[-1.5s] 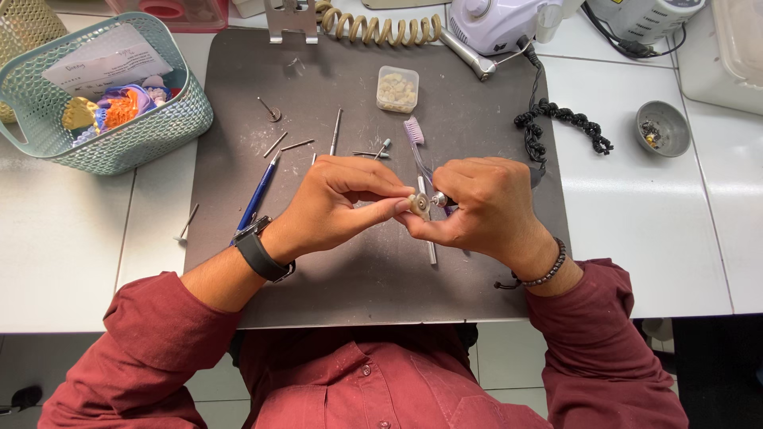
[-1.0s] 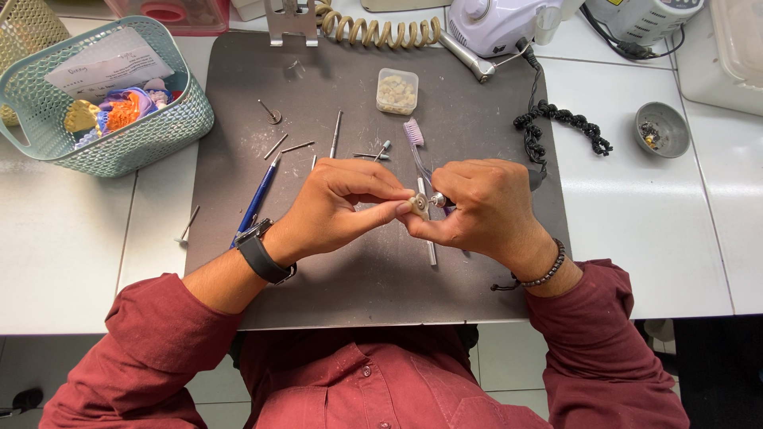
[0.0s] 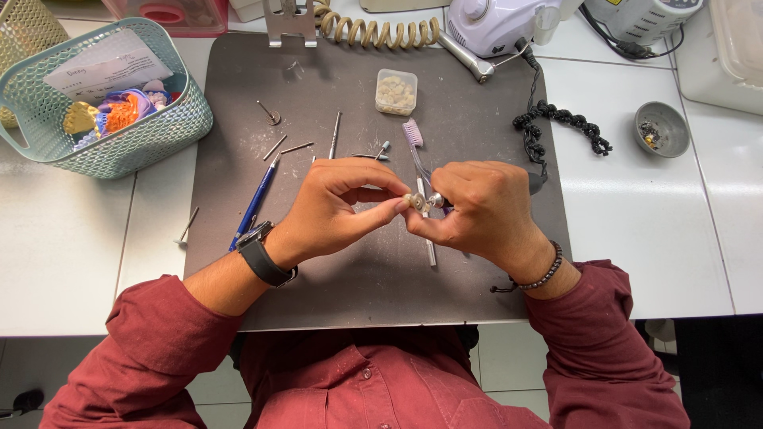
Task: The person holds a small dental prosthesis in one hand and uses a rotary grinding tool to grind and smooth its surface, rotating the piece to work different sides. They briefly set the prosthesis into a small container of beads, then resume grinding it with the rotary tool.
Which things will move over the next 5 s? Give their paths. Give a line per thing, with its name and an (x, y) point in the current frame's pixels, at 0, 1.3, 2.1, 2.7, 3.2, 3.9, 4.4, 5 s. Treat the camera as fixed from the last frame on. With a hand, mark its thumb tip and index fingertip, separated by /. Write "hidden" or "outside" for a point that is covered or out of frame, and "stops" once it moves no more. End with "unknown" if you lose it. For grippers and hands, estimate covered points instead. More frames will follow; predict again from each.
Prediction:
ivory dental bridge prosthesis: (414, 201) (413, 195) (413, 200) (411, 191) (410, 189) (407, 177) (405, 180) (414, 198)
black corded rotary grinding handpiece: (444, 200) (449, 191) (444, 196) (450, 191) (449, 191) (453, 185) (459, 193) (450, 194)
left hand: (401, 204)/(407, 194) (400, 202)/(408, 185) (399, 208)/(408, 190) (396, 200)/(405, 184) (396, 197)/(403, 183) (395, 193)/(395, 180) (397, 193)/(404, 163) (404, 206)/(405, 196)
right hand: (400, 207)/(451, 206) (395, 217)/(462, 199) (395, 222)/(456, 205) (395, 217)/(462, 205) (394, 216)/(462, 206) (401, 201)/(450, 188) (415, 188)/(416, 176) (394, 219)/(462, 200)

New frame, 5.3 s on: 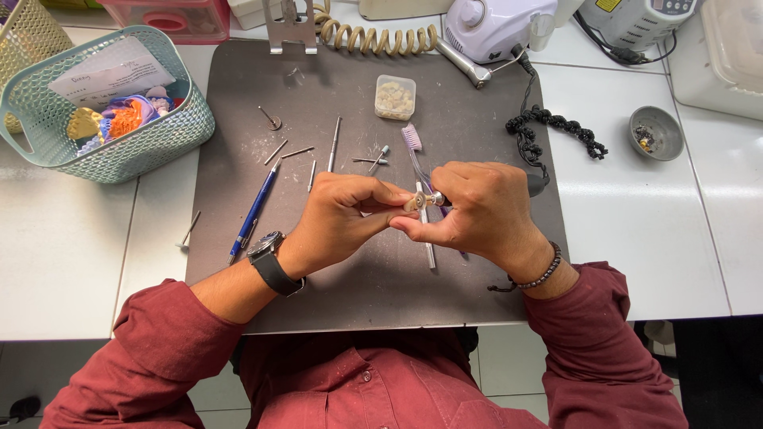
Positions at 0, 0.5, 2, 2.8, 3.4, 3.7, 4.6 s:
ivory dental bridge prosthesis: (412, 204) (411, 191) (411, 219) (409, 217) (409, 217) (409, 217) (409, 187)
black corded rotary grinding handpiece: (444, 199) (459, 194) (445, 208) (444, 209) (448, 206) (444, 208) (475, 208)
left hand: (403, 215)/(404, 200) (401, 199)/(405, 185) (399, 210)/(406, 207) (398, 209)/(405, 205) (396, 209)/(404, 205) (397, 207)/(405, 206) (394, 203)/(393, 187)
right hand: (394, 225)/(455, 205) (409, 205)/(443, 194) (393, 247)/(453, 215) (391, 243)/(456, 214) (392, 241)/(461, 213) (391, 244)/(458, 215) (418, 194)/(431, 174)

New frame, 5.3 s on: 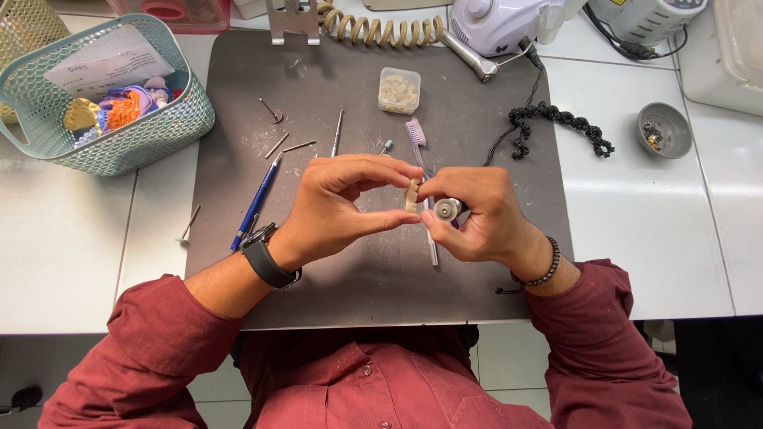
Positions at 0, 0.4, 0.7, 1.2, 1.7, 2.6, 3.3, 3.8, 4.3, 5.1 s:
ivory dental bridge prosthesis: (412, 195) (417, 212) (417, 212) (417, 212) (417, 211) (395, 175) (407, 171) (415, 187) (416, 197) (415, 201)
black corded rotary grinding handpiece: (452, 209) (444, 207) (443, 209) (443, 208) (443, 209) (462, 168) (474, 186) (461, 183) (449, 196) (448, 197)
left hand: (409, 220)/(410, 185) (412, 229)/(418, 195) (411, 229)/(418, 196) (411, 228)/(418, 195) (411, 229)/(417, 197) (377, 156)/(388, 167) (394, 183)/(408, 153) (402, 199)/(413, 181) (405, 207)/(412, 191) (407, 210)/(414, 196)
right hand: (421, 210)/(423, 198) (392, 240)/(443, 208) (392, 242)/(440, 209) (393, 239)/(437, 209) (391, 240)/(439, 210) (427, 176)/(432, 160) (421, 184)/(423, 171) (414, 214)/(440, 180) (398, 224)/(465, 206) (398, 225)/(460, 204)

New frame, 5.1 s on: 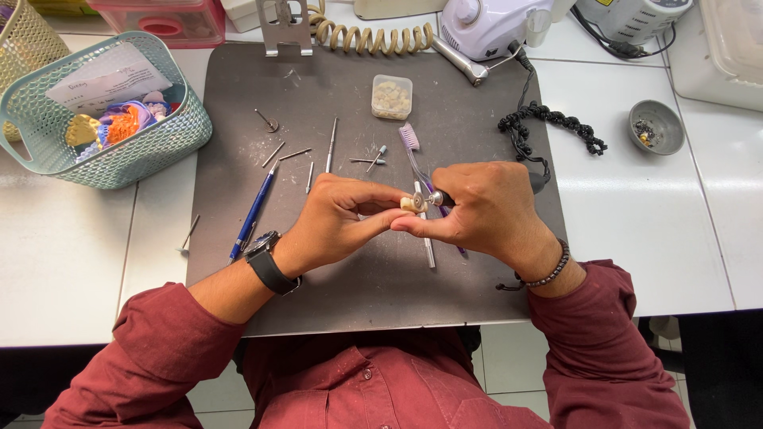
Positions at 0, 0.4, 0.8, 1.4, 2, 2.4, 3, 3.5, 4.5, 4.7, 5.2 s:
black corded rotary grinding handpiece: (444, 199) (445, 197) (444, 199) (446, 196) (446, 197) (454, 187) (449, 192) (449, 194) (437, 195) (432, 197) (426, 197)
left hand: (404, 213)/(410, 199) (402, 212)/(411, 198) (399, 210)/(406, 196) (395, 207)/(404, 195) (397, 209)/(403, 196) (395, 206)/(402, 191) (394, 201)/(401, 186) (393, 203)/(401, 187) (395, 209)/(401, 194) stops
right hand: (396, 228)/(456, 206) (394, 228)/(456, 207) (394, 226)/(457, 207) (393, 224)/(459, 207) (394, 226)/(457, 207) (395, 225)/(468, 201) (393, 221)/(465, 206) (394, 222)/(461, 207) (395, 223)/(449, 204) (392, 223)/(443, 206) (393, 224)/(436, 205)

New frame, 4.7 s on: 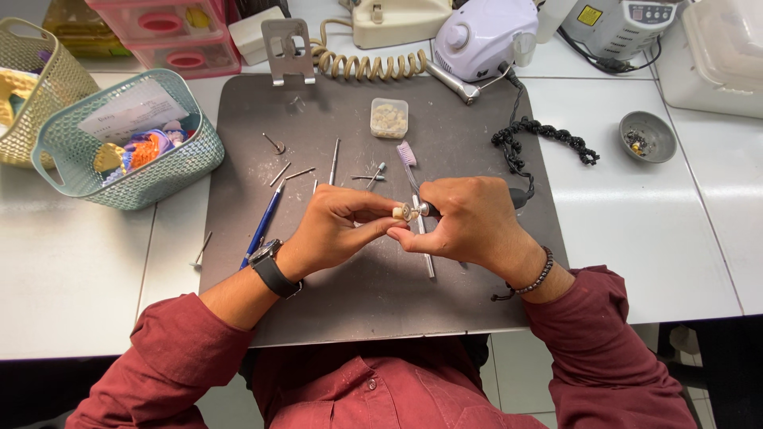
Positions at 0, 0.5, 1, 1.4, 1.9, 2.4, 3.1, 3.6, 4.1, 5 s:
black corded rotary grinding handpiece: (430, 210) (425, 210) (430, 213) (430, 213) (429, 213) (429, 207) (436, 206) (437, 207) (442, 201) (444, 200)

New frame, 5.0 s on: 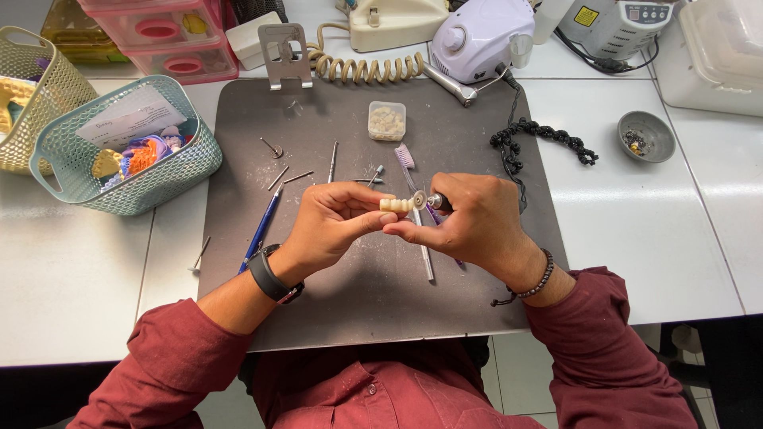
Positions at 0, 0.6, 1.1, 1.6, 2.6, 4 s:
left hand: (384, 217)/(391, 202) (384, 215)/(391, 197) (379, 210)/(391, 183) (385, 219)/(393, 201) (384, 221)/(394, 204) (388, 221)/(396, 207)
right hand: (387, 236)/(453, 215) (395, 227)/(457, 206) (407, 213)/(406, 201) (387, 237)/(445, 217) stops

